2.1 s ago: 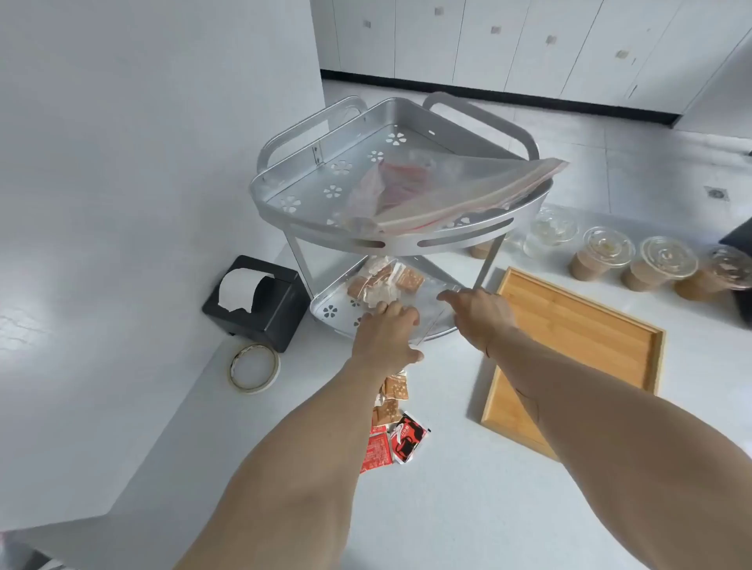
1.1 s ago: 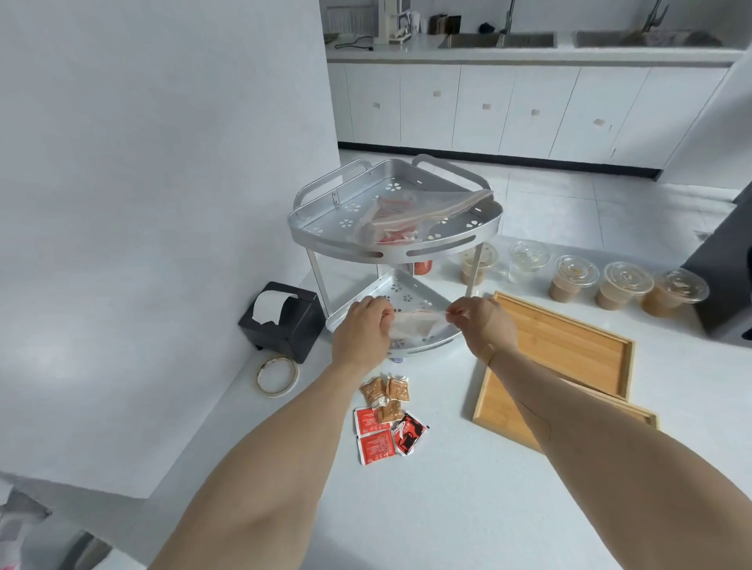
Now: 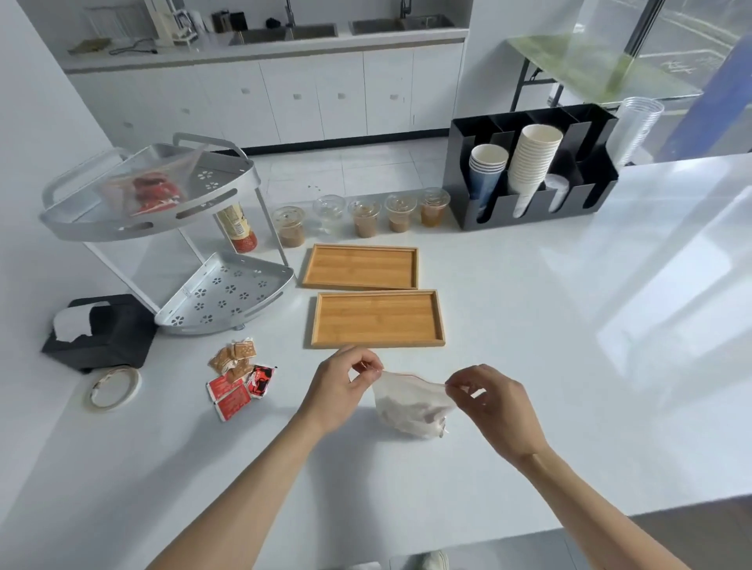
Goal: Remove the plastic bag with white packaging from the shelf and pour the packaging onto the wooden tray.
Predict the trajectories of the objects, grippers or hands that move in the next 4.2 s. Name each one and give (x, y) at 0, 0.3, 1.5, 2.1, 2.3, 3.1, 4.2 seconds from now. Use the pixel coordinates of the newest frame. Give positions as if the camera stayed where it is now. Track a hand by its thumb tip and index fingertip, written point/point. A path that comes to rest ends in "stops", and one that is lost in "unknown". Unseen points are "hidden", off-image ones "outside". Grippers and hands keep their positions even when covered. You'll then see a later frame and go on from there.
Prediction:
clear zip plastic bag: (412, 404) (418, 414) (407, 431) (405, 416) (398, 389) (411, 391) (386, 313)
bunch of white and brown packets: (414, 420) (424, 428) (415, 444) (406, 429) (392, 395) hidden (369, 322)
left hand: (375, 373)/(380, 375) (388, 377)/(378, 376) (404, 412)/(403, 418) (395, 390)/(384, 401) (374, 376)/(364, 383) (407, 380)/(396, 391) (348, 344)/(347, 334)
right hand: (453, 393)/(450, 396) (451, 419)/(452, 420) (407, 403)/(407, 415) (407, 393)/(416, 400) (437, 379)/(450, 385) (402, 338)/(424, 362) (386, 267)/(388, 277)

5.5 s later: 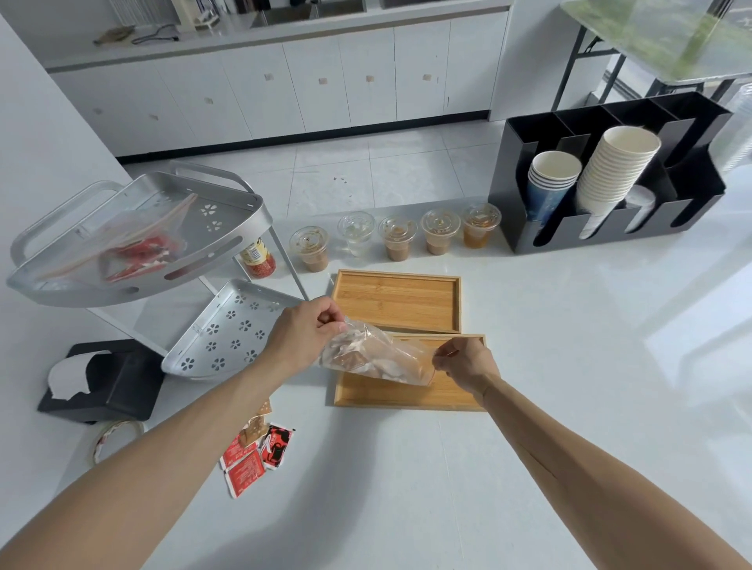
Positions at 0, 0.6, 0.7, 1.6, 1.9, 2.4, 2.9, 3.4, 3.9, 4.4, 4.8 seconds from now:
clear zip plastic bag: (376, 354) (387, 342) (387, 343) (399, 335) (410, 333) (382, 331) (376, 329) (375, 327) (379, 330) (343, 425) (228, 554)
bunch of white and brown packets: (358, 353) (379, 347) (380, 348) (400, 348) (409, 351) (398, 362) stops
left hand: (345, 326)/(341, 325) (367, 307)/(369, 307) (369, 306)/(372, 305) (390, 289)/(394, 288) (402, 283)/(407, 282) (375, 281)/(380, 278) (370, 274)/(373, 272) (362, 269)/(368, 267) (350, 274)/(355, 271) (274, 367)/(273, 354) (148, 503)/(154, 505)
right hand: (437, 362)/(434, 362) (435, 367)/(436, 360) (432, 365)/(434, 359) (439, 357)/(441, 350) (446, 351)/(448, 345) (423, 352)/(426, 345) (420, 350)/(422, 343) (422, 344)/(425, 335) (433, 341)/(437, 329) (410, 366)/(414, 367) (307, 444)/(308, 436)

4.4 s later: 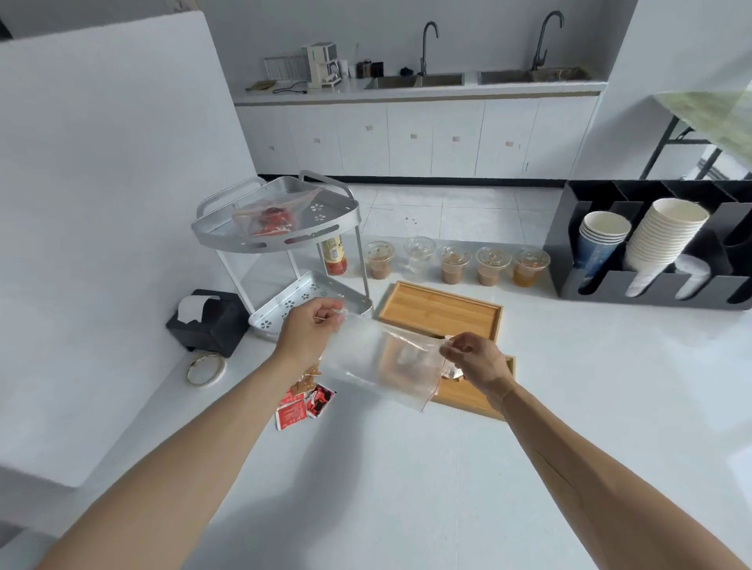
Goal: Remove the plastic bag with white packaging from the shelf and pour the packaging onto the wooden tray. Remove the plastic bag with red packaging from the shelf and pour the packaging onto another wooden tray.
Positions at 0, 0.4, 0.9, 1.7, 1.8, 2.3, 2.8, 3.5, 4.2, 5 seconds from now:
clear zip plastic bag: (383, 360) (286, 429) (193, 463) (192, 483) (192, 484) (205, 475) stops
clear zip plastic bag: (275, 213) (275, 213) (275, 213) (275, 213) (275, 213) (275, 213) (275, 213) (275, 213) (267, 193) (398, 317)
bunch of red packets: (274, 220) (274, 220) (274, 220) (274, 220) (274, 220) (274, 220) (274, 220) (274, 220) (271, 220) (401, 341)
left hand: (341, 315)/(343, 308) (233, 392)/(236, 395) (155, 432)/(157, 428) (165, 461)/(167, 448) (166, 462)/(167, 449) (165, 444)/(164, 431) (267, 391)/(267, 382) (232, 255)/(222, 245) (218, 162)/(223, 164) (354, 283)/(353, 279)
right hand: (441, 347)/(444, 350) (349, 387)/(351, 380) (263, 432)/(263, 419) (258, 453)/(263, 448) (260, 451)/(265, 447) (271, 436)/(285, 428) (375, 400)/(386, 394) (341, 230)/(351, 205) (314, 161)/(312, 165) (445, 285)/(445, 282)

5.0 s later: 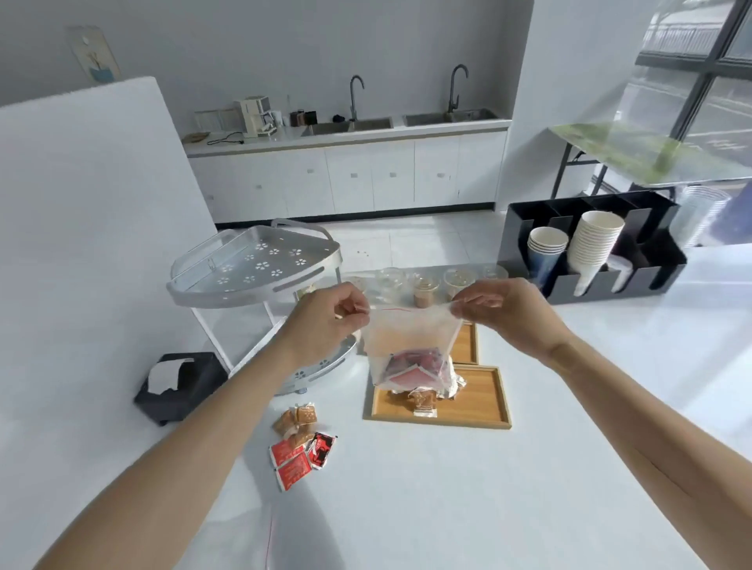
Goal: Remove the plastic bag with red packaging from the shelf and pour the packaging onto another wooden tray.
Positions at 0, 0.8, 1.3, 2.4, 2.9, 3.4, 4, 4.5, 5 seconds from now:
clear zip plastic bag: (411, 347) (476, 482) (465, 488) (476, 495) (479, 481) (485, 470) (479, 482) (436, 440) (439, 390)
bunch of red packets: (415, 369) (484, 502) hidden (484, 512) (484, 498) (478, 488) (482, 499) (432, 449) (414, 404)
left hand: (365, 320)/(367, 317) (447, 435)/(437, 431) (455, 471)/(455, 479) (458, 466)/(456, 481) (451, 454)/(443, 466) (452, 453)/(447, 467) (464, 467)/(464, 481) (407, 479)/(405, 450) (380, 419)/(387, 415)
right hand: (454, 310)/(452, 307) (511, 495)/(508, 488) (466, 515)/(470, 489) (468, 471)/(478, 483) (500, 454)/(516, 465) (520, 440)/(528, 434) (486, 424)/(491, 439) (449, 405)/(462, 425) (462, 350)/(470, 364)

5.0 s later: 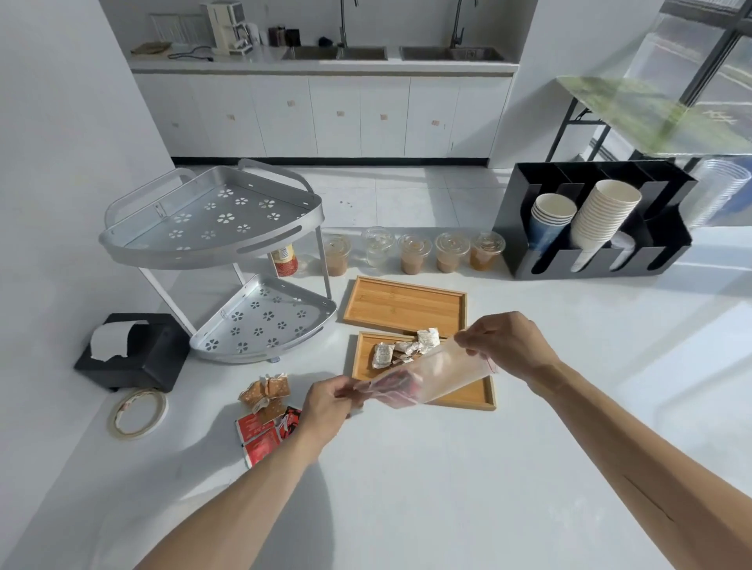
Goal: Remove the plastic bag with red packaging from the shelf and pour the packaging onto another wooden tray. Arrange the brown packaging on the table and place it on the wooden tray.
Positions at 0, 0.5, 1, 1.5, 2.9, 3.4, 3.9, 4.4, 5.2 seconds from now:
clear zip plastic bag: (425, 375) (407, 296) (407, 280) (403, 273) (391, 242) (401, 265) (344, 357) (185, 479) (137, 465)
bunch of red packets: (396, 387) (356, 319) (358, 300) (381, 303) (390, 310) stops
left hand: (358, 400)/(366, 398) (348, 300)/(353, 297) (364, 265)/(365, 267) (365, 248)/(371, 250) (358, 203)/(372, 209) (358, 234)/(369, 235) (278, 322)/(283, 326) (119, 447)/(124, 452) (89, 477)/(87, 464)
right hand: (457, 336)/(465, 352) (446, 280)/(444, 292) (433, 288)/(433, 295) (421, 292)/(421, 299) (406, 275)/(408, 281) (423, 284)/(429, 278) (392, 327)/(395, 333) (263, 429)/(264, 424) (217, 425)/(216, 408)

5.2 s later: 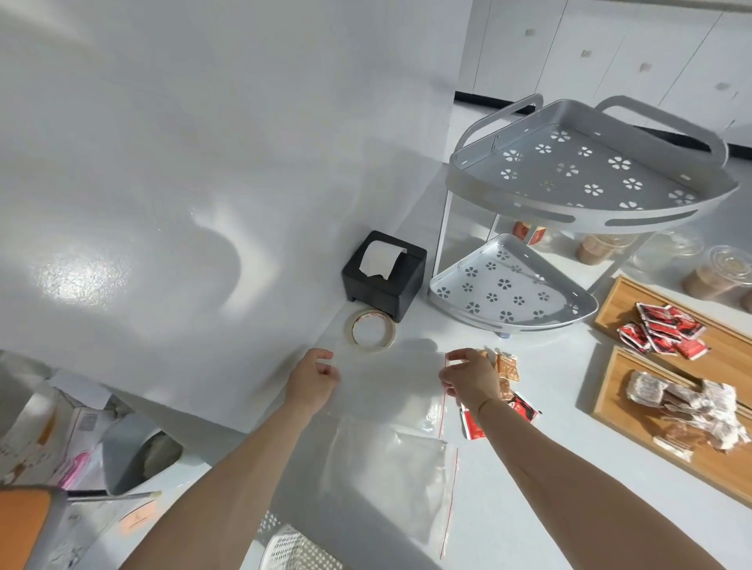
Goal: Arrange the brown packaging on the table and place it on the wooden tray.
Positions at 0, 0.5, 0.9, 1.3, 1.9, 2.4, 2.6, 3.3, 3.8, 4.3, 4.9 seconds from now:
pair of red sachets: (472, 425) (472, 425) (472, 425) (472, 425) (472, 425) (485, 421) (484, 417) (499, 444) (552, 471) (670, 461) (733, 353)
red and black sachet: (523, 409) (523, 409) (523, 409) (523, 409) (523, 409) (525, 421) (548, 437) (577, 509) outside outside outside
left hand: (334, 372)/(332, 359) (338, 373)/(329, 357) (373, 358)/(367, 346) (444, 377)/(439, 362) (475, 390)/(468, 377) (469, 393)/(470, 376) (473, 398)/(469, 392) (490, 452)/(488, 418) (542, 474)/(551, 459) (659, 458)/(673, 445) (725, 350)/(730, 343)
right hand: (448, 380)/(446, 362) (446, 374)/(449, 358) (497, 385)/(499, 377) (555, 433)/(560, 418) (530, 420)/(536, 400) (532, 430)/(543, 415) (556, 447)/(548, 427) (587, 519)/(582, 499) outside/(666, 545) outside outside

